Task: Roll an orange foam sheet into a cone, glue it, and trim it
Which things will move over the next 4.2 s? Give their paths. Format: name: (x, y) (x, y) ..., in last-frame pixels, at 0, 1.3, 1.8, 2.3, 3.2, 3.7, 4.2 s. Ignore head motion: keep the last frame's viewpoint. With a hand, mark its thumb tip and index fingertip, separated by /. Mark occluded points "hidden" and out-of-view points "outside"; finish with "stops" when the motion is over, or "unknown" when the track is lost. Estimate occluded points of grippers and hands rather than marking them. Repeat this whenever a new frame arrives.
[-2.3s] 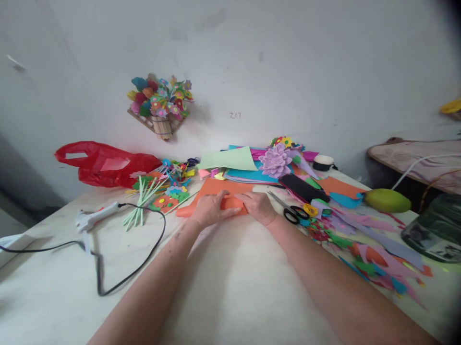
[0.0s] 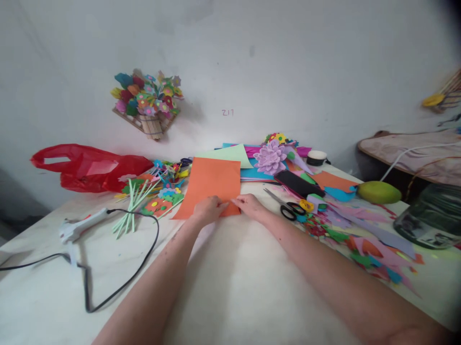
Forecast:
orange foam sheet: (212, 187) (211, 187) (211, 187) (212, 183) (219, 184) (221, 187) (223, 186)
left hand: (229, 203)/(221, 211) (222, 203)/(220, 210) (222, 202)/(221, 209) (228, 200)/(224, 206) (231, 203)/(221, 200) (224, 202)/(214, 203) (226, 201)/(217, 203)
right hand: (232, 200)/(241, 208) (239, 203)/(237, 208) (228, 213)/(230, 207) (236, 207)/(231, 204) (249, 208)/(241, 204) (257, 203)/(249, 201) (258, 206)/(249, 203)

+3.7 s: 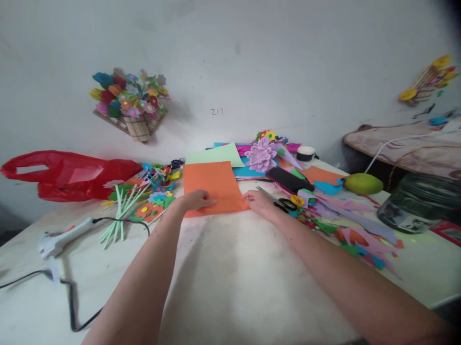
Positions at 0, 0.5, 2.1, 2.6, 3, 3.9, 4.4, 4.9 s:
orange foam sheet: (212, 188) (215, 186) (212, 185) (203, 192) stops
left hand: (217, 203)/(207, 204) (218, 202)/(210, 205) (199, 191)/(195, 197) (194, 200)/(186, 206) (190, 195)/(182, 193) (237, 207)/(234, 200) (239, 210)/(236, 198) (240, 210)/(235, 198)
right hand: (249, 202)/(241, 200) (250, 205)/(242, 202) (234, 211)/(236, 207) (232, 213)/(231, 207) (231, 213)/(231, 211) (245, 200)/(243, 197) (241, 201)/(239, 196) (240, 201)/(236, 199)

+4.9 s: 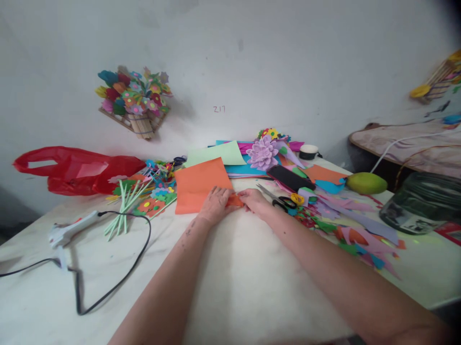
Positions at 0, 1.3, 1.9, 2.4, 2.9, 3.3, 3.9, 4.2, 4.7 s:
left hand: (239, 206)/(234, 195) (238, 206)/(233, 204) (235, 204)/(233, 204) (233, 201)/(229, 204) (233, 201)/(229, 204) (233, 200)/(229, 204) (230, 199)/(228, 204) (230, 198)/(225, 198) (227, 195)/(220, 197)
right hand: (240, 198)/(236, 196) (240, 202)/(239, 199) (240, 207)/(239, 208) (239, 207)/(241, 208) (239, 205)/(242, 209) (243, 204)/(242, 208) (236, 207)/(236, 208) stops

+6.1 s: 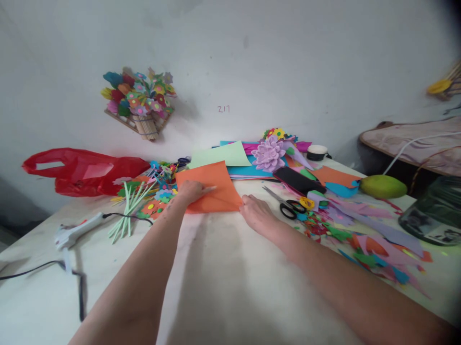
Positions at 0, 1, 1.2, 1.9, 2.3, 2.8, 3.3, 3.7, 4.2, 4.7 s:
left hand: (214, 189)/(202, 194) (227, 198)/(220, 193) (221, 197)/(217, 190) (218, 186)/(221, 183) (226, 199)/(226, 203) (233, 205)/(236, 201) (235, 206)/(229, 202) (237, 207)/(230, 203) (237, 207)/(233, 204) (238, 207)/(234, 205)

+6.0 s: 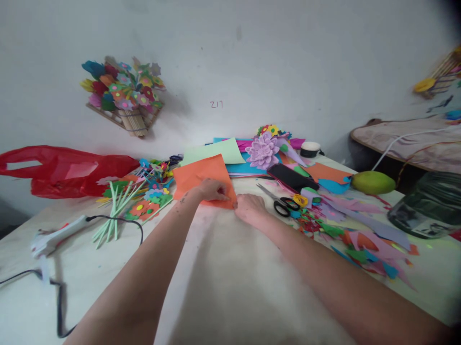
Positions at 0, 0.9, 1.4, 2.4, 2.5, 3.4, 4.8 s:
left hand: (228, 199)/(222, 198) (225, 193)/(212, 194) (223, 191)/(212, 194) (205, 182)/(193, 187) (205, 180)/(195, 185) (194, 189)/(195, 188) (198, 190)/(194, 189)

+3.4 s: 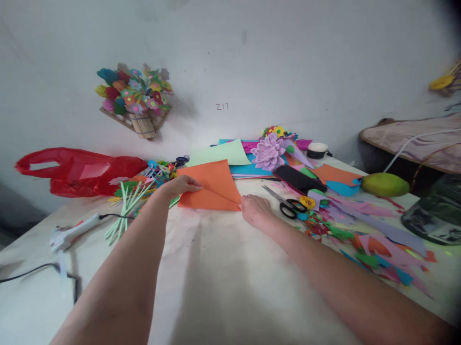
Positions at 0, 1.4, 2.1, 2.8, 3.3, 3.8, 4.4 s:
left hand: (200, 189)/(201, 188) (204, 190)/(200, 190) (205, 189)/(200, 187) (231, 204)/(230, 197) (221, 193)/(211, 186) unknown
right hand: (242, 204)/(242, 206) (242, 205)/(242, 201) (232, 213)/(227, 203) (225, 222)/(228, 204) (231, 215)/(230, 205) (244, 211)/(240, 214) (235, 211)/(230, 210)

